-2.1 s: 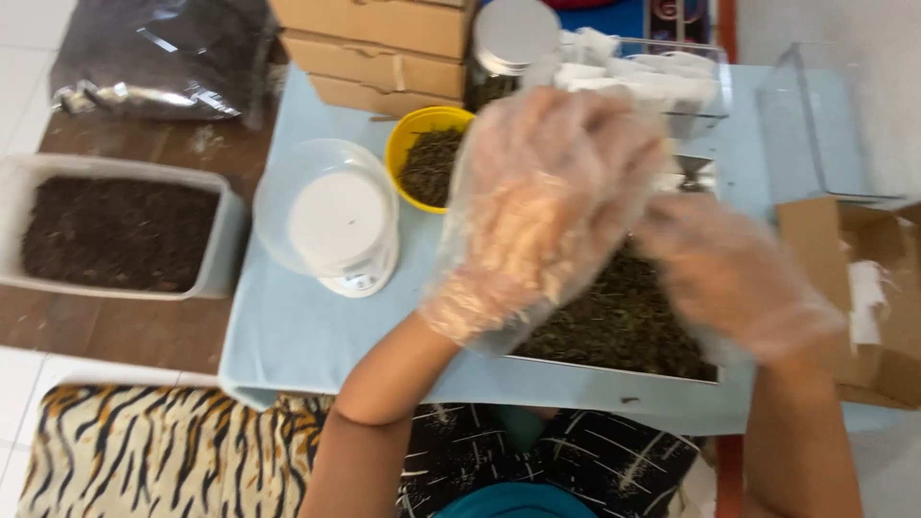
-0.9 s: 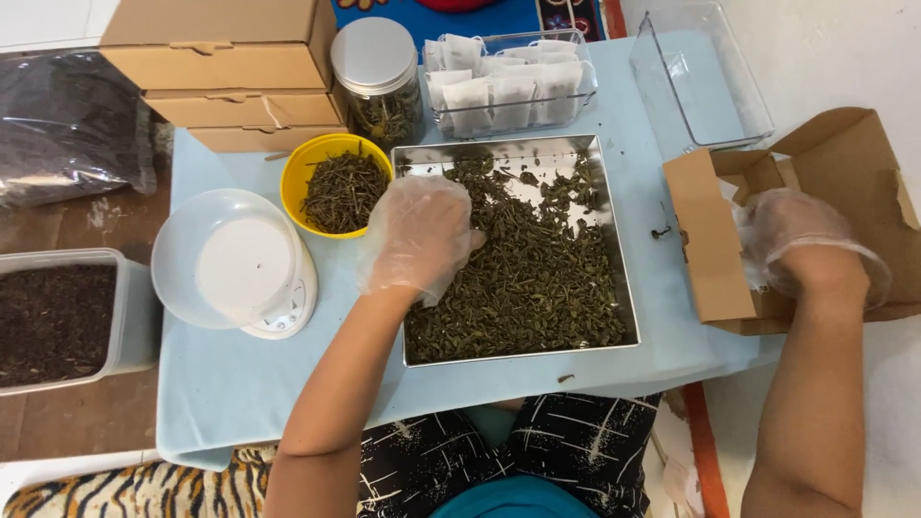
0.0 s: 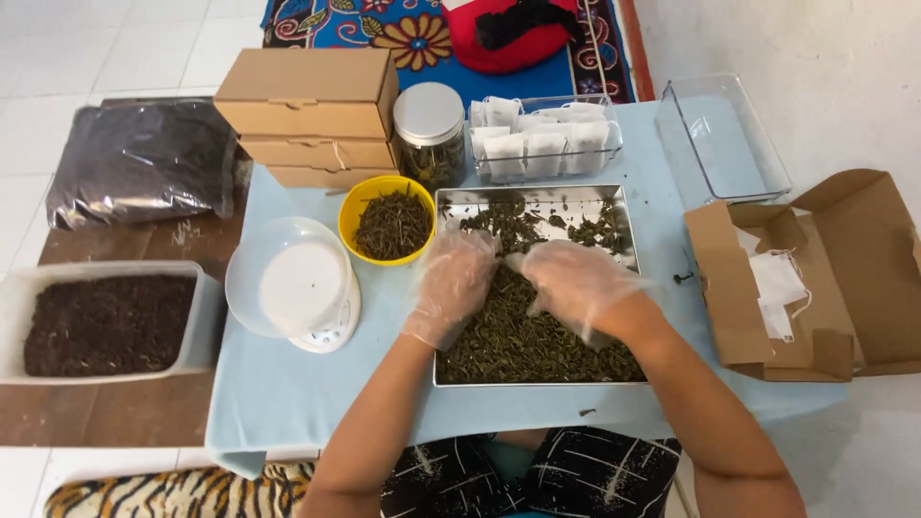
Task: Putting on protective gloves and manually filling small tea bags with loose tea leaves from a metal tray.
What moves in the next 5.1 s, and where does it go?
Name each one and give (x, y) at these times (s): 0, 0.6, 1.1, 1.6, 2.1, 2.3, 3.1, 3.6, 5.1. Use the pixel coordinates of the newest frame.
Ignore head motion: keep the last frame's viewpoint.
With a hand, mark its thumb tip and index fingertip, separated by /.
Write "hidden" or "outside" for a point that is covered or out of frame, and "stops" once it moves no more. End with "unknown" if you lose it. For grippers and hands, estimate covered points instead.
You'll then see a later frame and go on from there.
loose green tea leaves: (532, 328) (533, 281) (534, 278) (540, 274) (536, 277) (531, 274) (532, 286) (530, 276) (527, 259)
left hand: (492, 260)/(483, 258) (495, 254)/(482, 255) (477, 251)/(482, 238) (480, 245)/(489, 236) (496, 248)/(488, 235) (492, 242)/(489, 229) (507, 264)/(512, 257) (510, 261)/(508, 261) (523, 269)/(524, 266)
right hand: (549, 299)/(536, 288) (546, 236)/(537, 233) (570, 241)/(534, 223) (578, 250)/(552, 243) (551, 273)/(519, 262) (548, 259)/(536, 261) (533, 277)/(533, 269) (537, 250)/(534, 248) (533, 259)/(530, 249)

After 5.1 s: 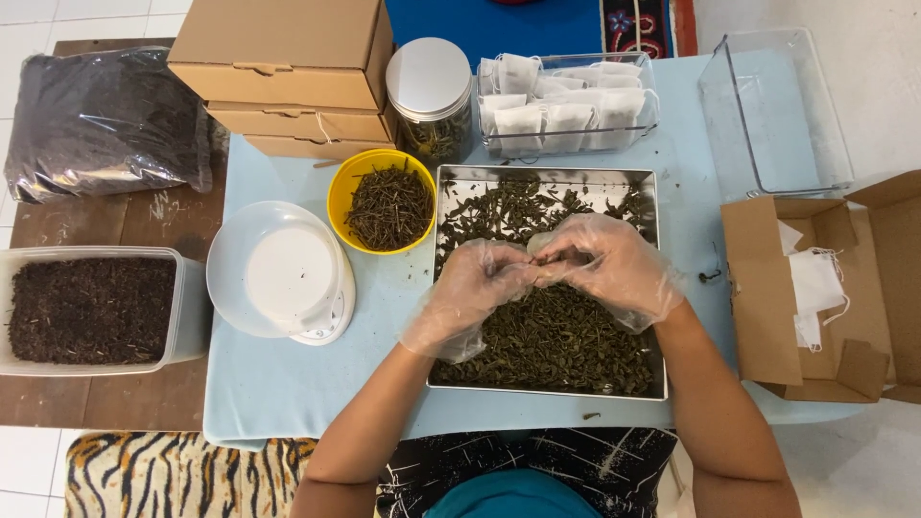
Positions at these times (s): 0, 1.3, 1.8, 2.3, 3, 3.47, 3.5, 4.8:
loose green tea leaves: (547, 322) (547, 322) (547, 322) (541, 313) (545, 305) (542, 308) (543, 309) (548, 297)
left hand: (533, 279)/(533, 273) (402, 202)/(400, 198) (494, 256)/(475, 236) (506, 256)/(491, 262) (507, 241)/(515, 245) (509, 249)/(523, 247) (508, 249)/(516, 248) (508, 334)/(508, 248)
right hand: (544, 269)/(542, 256) (568, 246)/(565, 239) (566, 245)/(565, 243) (552, 284)/(543, 274) (582, 262)/(577, 261) (572, 270)/(558, 256) (573, 271)/(559, 256) (589, 295)/(574, 263)

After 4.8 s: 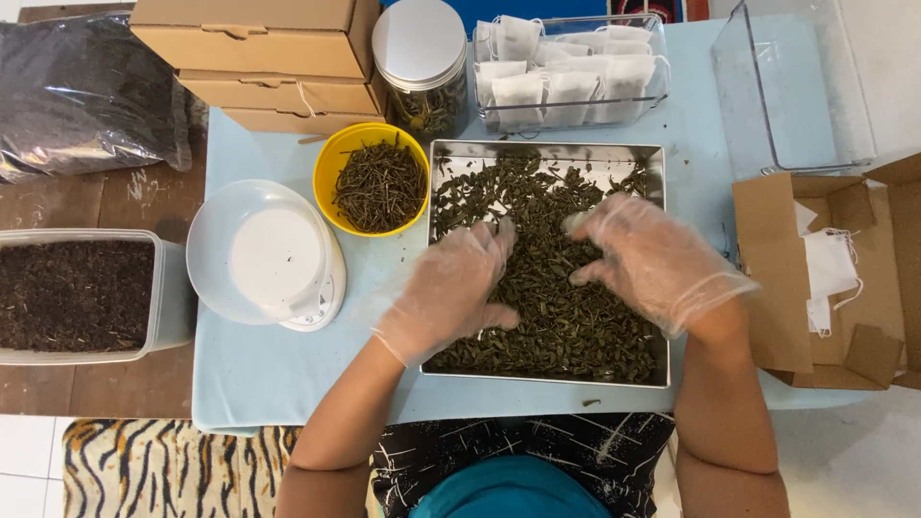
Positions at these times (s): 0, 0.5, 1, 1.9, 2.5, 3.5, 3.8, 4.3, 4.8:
loose green tea leaves: (547, 285) (545, 295) (543, 305) (548, 293) (546, 294) (546, 302) (546, 302) (544, 298) (534, 304)
left hand: (505, 323)/(505, 233) (531, 260)/(527, 237) (544, 255)/(539, 253) (495, 232)/(522, 200) (488, 248)/(474, 238) (539, 244)/(543, 225) (549, 254)/(552, 235) (524, 225)/(514, 231) (527, 241)/(534, 228)
right hand: (591, 282)/(575, 247) (588, 237)/(574, 247) (567, 237)/(561, 236) (599, 235)/(545, 189) (598, 217)/(584, 210) (575, 224)/(561, 211) (570, 232)/(559, 217) (592, 222)/(586, 219) (572, 218)/(565, 216)

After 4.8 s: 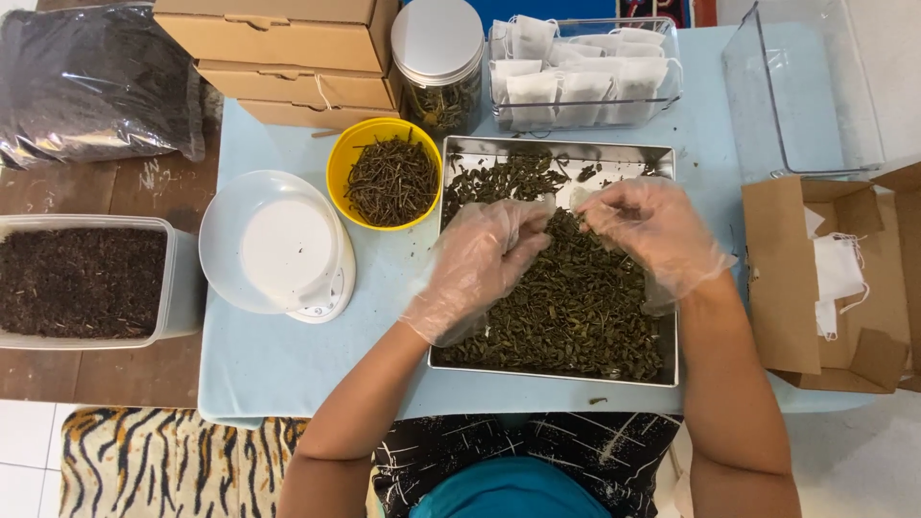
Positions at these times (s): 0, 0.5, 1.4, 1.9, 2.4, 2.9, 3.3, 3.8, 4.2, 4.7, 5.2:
left hand: (540, 234)/(546, 222) (541, 228)/(570, 223) (549, 229)/(550, 218) (533, 227)/(528, 233) (407, 180)/(389, 157) (518, 203)/(519, 179) (555, 250)/(569, 197) (551, 251)/(567, 225) (548, 255)/(563, 244) (398, 166)/(379, 154) (488, 210)/(465, 158)
right hand: (583, 213)/(577, 211) (576, 227)/(569, 217) (584, 226)/(580, 210) (606, 213)/(586, 198) (593, 209)/(579, 204) (597, 209)/(589, 215) (575, 237)/(570, 234) (564, 252)/(561, 240) (564, 256)/(558, 248) (601, 201)/(590, 202) (598, 220)/(591, 216)

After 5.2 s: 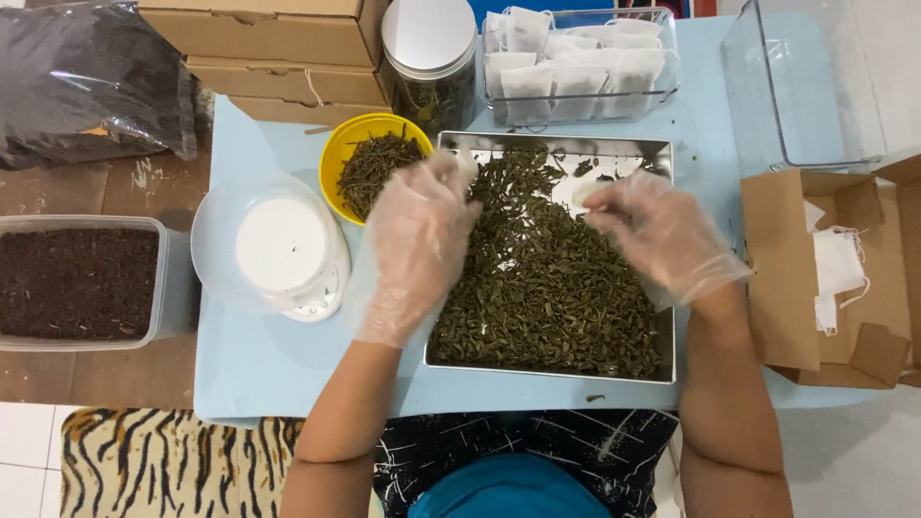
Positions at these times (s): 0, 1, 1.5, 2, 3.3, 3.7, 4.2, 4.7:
loose green tea leaves: (544, 279) (567, 261) (558, 248) (551, 253) (540, 258) (549, 258) (551, 256) (551, 267)
left hand: (481, 206)/(457, 153) (483, 286)/(519, 210) (515, 259)/(515, 229) (483, 210)/(494, 189) (475, 193)/(480, 192) (512, 210)/(510, 205) (526, 210)/(523, 211) (553, 233)/(563, 235)
right hand: (592, 215)/(586, 211) (594, 306)/(594, 216) (574, 237)/(566, 239) (606, 226)/(589, 224) (611, 226)/(563, 217) (577, 243)/(549, 225) (579, 227)/(566, 205) (595, 226)/(579, 213)

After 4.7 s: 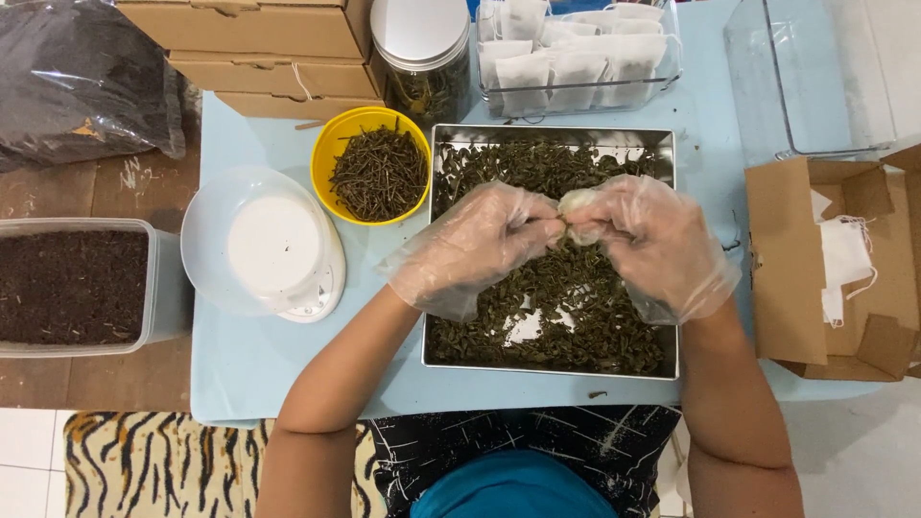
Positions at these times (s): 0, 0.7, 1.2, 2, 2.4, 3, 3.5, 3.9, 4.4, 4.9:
thin dried tea stem: (561, 219) (586, 224) (572, 222) (529, 222) hidden hidden hidden hidden hidden hidden
left hand: (552, 232)/(562, 233) (555, 220)/(562, 235) (570, 240)/(576, 241) (510, 226)/(516, 223) (527, 239)/(536, 231) (389, 159)/(356, 133) (501, 189)/(496, 167) (559, 234)/(566, 229) (358, 161)/(349, 173) (479, 213)/(475, 195)
right hand: (595, 223)/(579, 210) (608, 219)/(597, 211) (592, 225)/(590, 218) (573, 226)/(581, 235) (582, 225)/(577, 237) (598, 223)/(592, 226) (600, 252)/(599, 256) (576, 232)/(572, 230) (592, 208)/(585, 213) (585, 231)/(569, 224)

